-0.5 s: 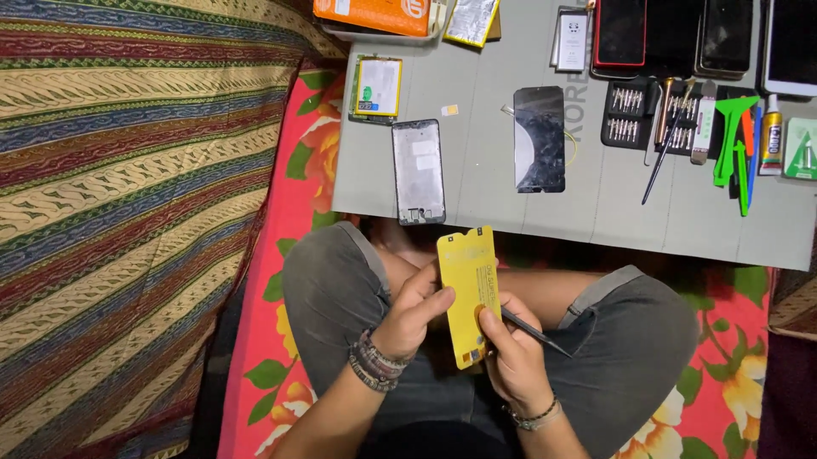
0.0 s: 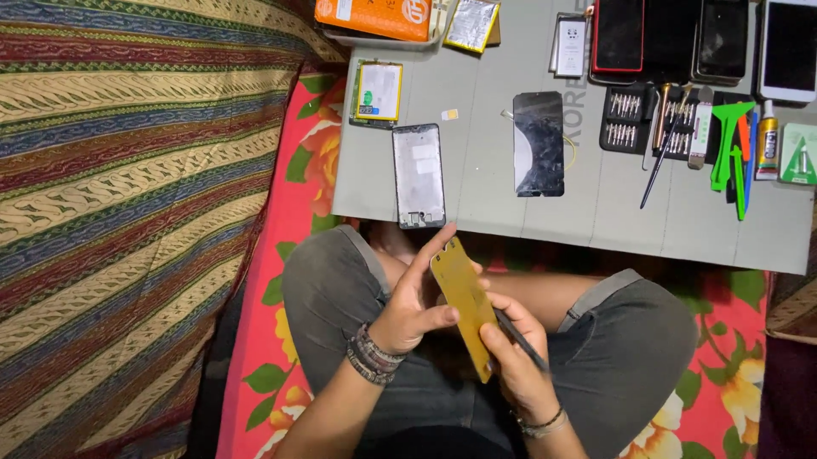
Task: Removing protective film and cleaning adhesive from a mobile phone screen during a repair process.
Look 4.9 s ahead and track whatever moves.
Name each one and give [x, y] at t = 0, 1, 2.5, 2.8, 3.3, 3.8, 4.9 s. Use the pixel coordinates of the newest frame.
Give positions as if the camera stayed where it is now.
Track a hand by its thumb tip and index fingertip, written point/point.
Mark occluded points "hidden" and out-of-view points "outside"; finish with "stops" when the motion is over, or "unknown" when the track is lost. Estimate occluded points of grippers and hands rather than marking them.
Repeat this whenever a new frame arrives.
yellow-backed phone screen: [463, 306] [535, 235] [520, 141] stops
gray phone frame: [419, 176] [419, 176] [434, 162] [439, 160] [444, 151] [451, 148] [453, 146]
thin black pry tool: [521, 340] [569, 306] [472, 225] [470, 232] [472, 218] [489, 209] [483, 204]
left hand: [462, 319]/[452, 228] [440, 224]/[421, 179] [443, 220]/[408, 155] [438, 220]/[394, 144] [421, 190]/[423, 175] [422, 182]/[427, 167] [423, 184]/[428, 168]
right hand: [485, 331]/[479, 298] [550, 278]/[567, 257] [455, 208]/[456, 182] [453, 216]/[453, 189] [457, 208]/[456, 187] [465, 187]/[458, 187] [467, 180]/[459, 178]

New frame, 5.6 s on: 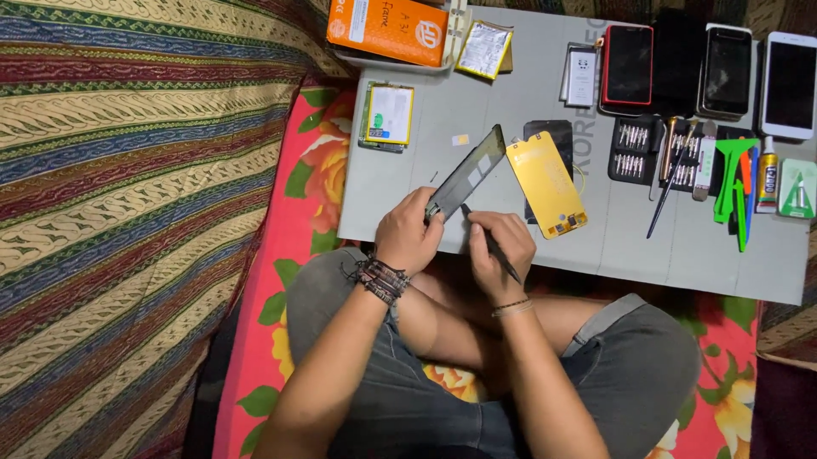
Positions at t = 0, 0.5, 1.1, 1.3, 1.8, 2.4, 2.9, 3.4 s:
gray phone frame: [466, 175] [465, 172] [462, 165] [460, 166] [460, 165] stops
right hand: [477, 221]/[467, 220] [468, 227]/[458, 227] [474, 220]/[464, 218] [462, 229]/[454, 225] [472, 221]/[462, 218] [462, 222]/[453, 219] [458, 226]/[449, 224] [467, 219]/[459, 218]

